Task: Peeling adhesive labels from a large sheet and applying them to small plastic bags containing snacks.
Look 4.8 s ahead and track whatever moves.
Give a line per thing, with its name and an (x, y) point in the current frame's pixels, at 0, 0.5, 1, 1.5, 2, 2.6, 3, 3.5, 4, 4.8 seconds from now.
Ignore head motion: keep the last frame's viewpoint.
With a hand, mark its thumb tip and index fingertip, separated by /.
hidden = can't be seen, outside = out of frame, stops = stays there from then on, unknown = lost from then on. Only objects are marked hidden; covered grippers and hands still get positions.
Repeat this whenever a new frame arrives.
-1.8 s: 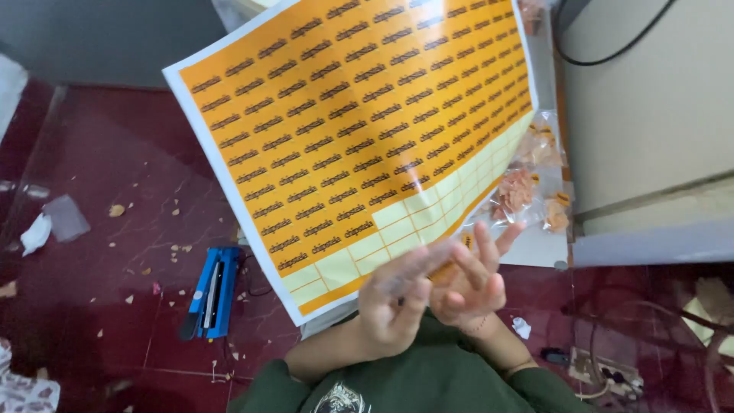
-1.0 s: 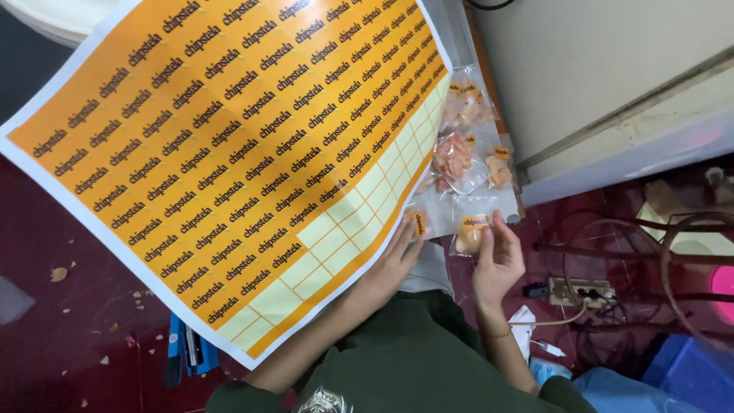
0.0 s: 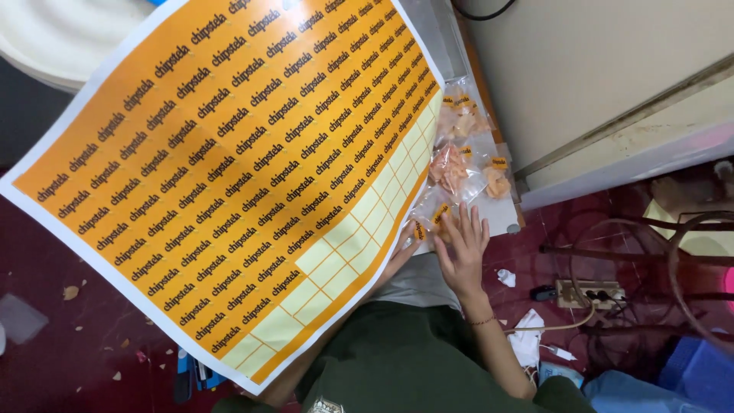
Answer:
large orange label sheet: (235, 178) (235, 178) (235, 178) (235, 178) (235, 178) (272, 175) (283, 155) (190, 46) (175, 38) (181, 7)
small clear bag of chips: (439, 220) (434, 244) (459, 228) (445, 222) stops
small clear bag of chips: (495, 179) (495, 179) (495, 179) (499, 181) (511, 175) (497, 175) (488, 176) (478, 176) stops
left hand: (398, 246)/(409, 227) (415, 258)/(440, 254) (420, 256)/(434, 246) (429, 271)/(445, 265) (433, 279)/(435, 247) (407, 259)/(431, 243) (379, 302)/(379, 269) (147, 287)/(197, 277) (29, 246)/outside (452, 127)/(450, 106)
right hand: (433, 236)/(441, 214) (442, 266)/(442, 257) (440, 239)/(454, 227) (507, 198)/(513, 180) (521, 186)/(529, 171) (462, 134)/(474, 89) (437, 77)/(432, 43) outside outside outside

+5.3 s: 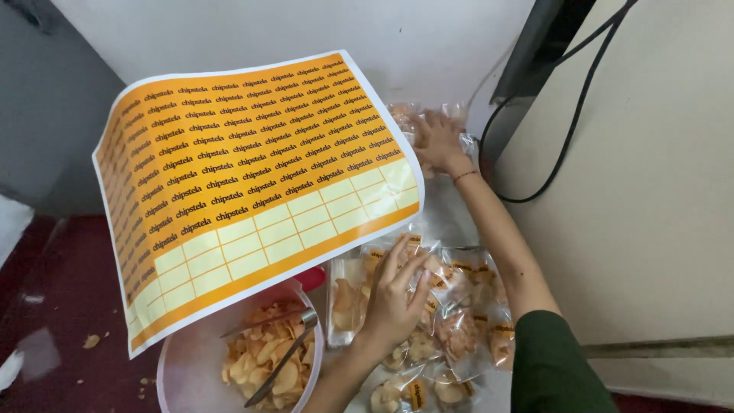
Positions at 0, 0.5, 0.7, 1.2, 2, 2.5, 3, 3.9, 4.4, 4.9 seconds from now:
small clear bag of chips: (454, 117) (454, 117) (454, 117) (454, 117) (454, 117) (454, 117) (449, 141) (424, 124) hidden hidden
left hand: (426, 274)/(428, 252) (429, 279)/(432, 260) (429, 281)/(432, 263) (431, 284)/(437, 269) (432, 289)/(441, 274) (424, 289)/(431, 275) (417, 294)/(425, 277) (439, 248)/(418, 213) (409, 205)/(402, 186) (426, 236)/(405, 205)
right hand: (403, 150)/(406, 117) (375, 137)/(379, 117) (386, 142)/(390, 150) (389, 132)/(397, 105) (396, 115)/(396, 109) (411, 152)/(415, 164) (433, 136)/(434, 148) (415, 135)/(432, 104) (389, 190)/(396, 176) (395, 158)/(395, 169)

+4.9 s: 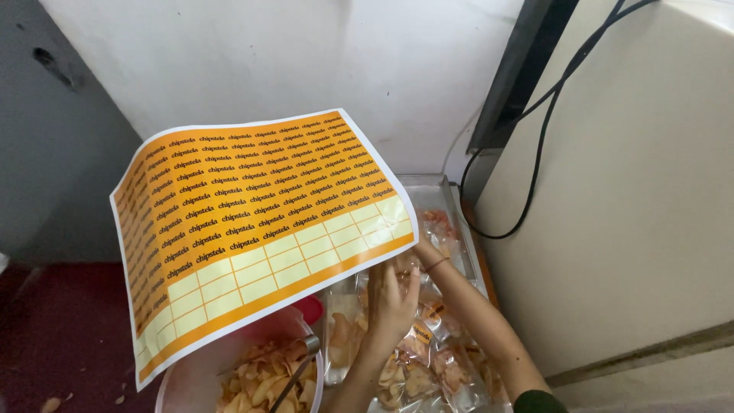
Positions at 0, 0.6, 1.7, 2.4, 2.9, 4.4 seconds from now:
large orange label sheet: (262, 235) (262, 235) (262, 235) (267, 250) (253, 248) (234, 260)
small clear bag of chips: hidden (448, 271) outside outside outside outside
left hand: (417, 269)/(396, 242) (418, 399)/(415, 355) outside outside/(200, 388) outside outside
right hand: (384, 203)/(385, 212) (445, 284)/(474, 298) (223, 335)/(215, 340) (313, 332)/(279, 338) outside outside/(189, 412)

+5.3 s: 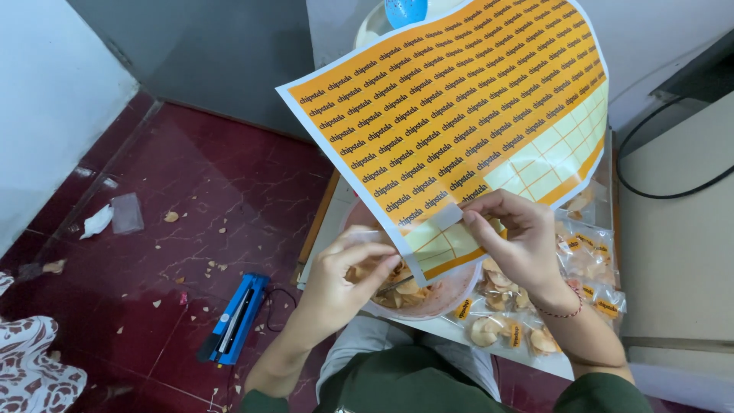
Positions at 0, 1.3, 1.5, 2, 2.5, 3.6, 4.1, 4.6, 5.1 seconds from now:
small clear bag of chips: (369, 264) (369, 257) (389, 267) (395, 272) (400, 266) (426, 261) (425, 259) (431, 264) (481, 303)
orange chipstela label: (446, 217) (445, 215) (455, 240) (435, 253) hidden (434, 265) (433, 262) (441, 266) (487, 318)
left hand: (403, 260)/(401, 254) (384, 258)/(398, 237) (408, 271)/(425, 252) (430, 284)/(429, 272) (427, 271)/(430, 263) (400, 253)/(392, 196) (399, 257)/(391, 201) (423, 269)/(402, 211) (464, 315)/(462, 251)
right hand: (468, 214)/(463, 215) (472, 214)/(470, 218) (481, 248)/(483, 270) (439, 276)/(448, 273) (459, 268)/(465, 247) (442, 261)/(445, 264) (440, 258)/(444, 262) (440, 264)/(456, 267) (489, 309)/(497, 305)

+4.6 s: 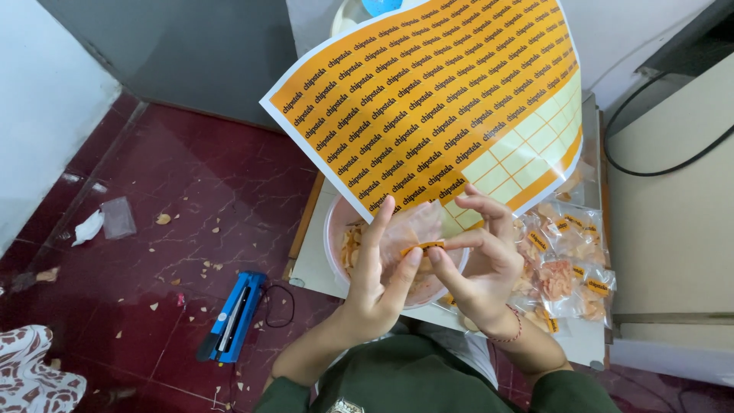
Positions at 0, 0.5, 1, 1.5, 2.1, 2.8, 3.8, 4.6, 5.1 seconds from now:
large orange label sheet: (431, 111) (431, 111) (431, 111) (431, 111) (431, 111) (431, 111) (431, 111) (434, 131) (433, 138)
small clear bag of chips: (414, 247) (463, 282) (529, 323) (558, 232) (562, 232) hidden hidden hidden hidden
small clear bag of chips: hidden hidden hidden hidden (543, 167) (535, 206) (391, 287) (333, 255) hidden
orange chipstela label: (423, 248) (469, 296) (526, 331) (562, 224) (561, 224) hidden hidden hidden hidden
left hand: (409, 253)/(385, 195) (450, 296)/(443, 232) (492, 333)/(537, 307) (535, 269)/(538, 266) (548, 245)/(548, 250) (520, 235)/(528, 224) (423, 271)/(396, 301) (333, 247)/(337, 216) (400, 258)/(391, 228)
right hand: (426, 248)/(443, 250) (475, 289)/(483, 284) (535, 326)/(525, 319) (570, 225)/(567, 224) (529, 176)/(555, 157) (552, 217)/(552, 224) (467, 238)/(443, 237) (482, 228)/(469, 217) (473, 246)/(452, 239)

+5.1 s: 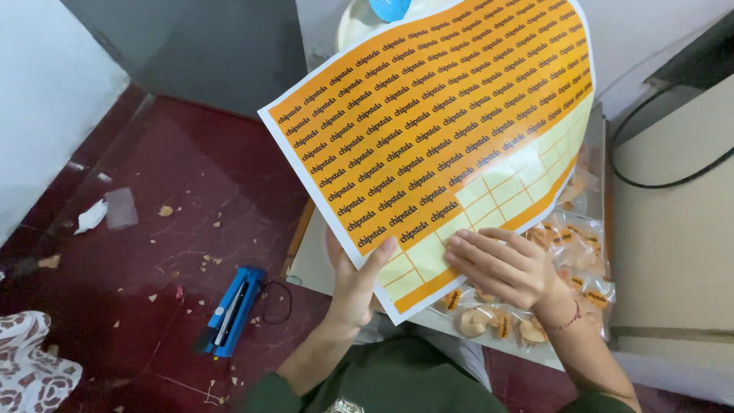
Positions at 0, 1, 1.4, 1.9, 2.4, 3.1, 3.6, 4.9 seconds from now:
small clear bag of chips: hidden hidden hidden hidden hidden (309, 264) (332, 254) (341, 242)
orange chipstela label: (414, 233) (429, 239) (428, 242) (429, 242) (445, 220) (454, 218) (426, 227) (377, 246)
left hand: (392, 277)/(386, 243) (429, 262)/(415, 243) (425, 256)/(413, 235) (423, 259)/(412, 234) (405, 267)/(403, 261) (328, 281)/(340, 282) (360, 264)/(365, 260) (377, 255)/(373, 257)
right hand: (466, 270)/(446, 259) (432, 260)/(430, 253) (428, 261)/(427, 255) (433, 257)/(432, 257) (450, 230)/(448, 231) (468, 217)/(465, 216) (437, 244)/(431, 236) (419, 247)/(411, 219)

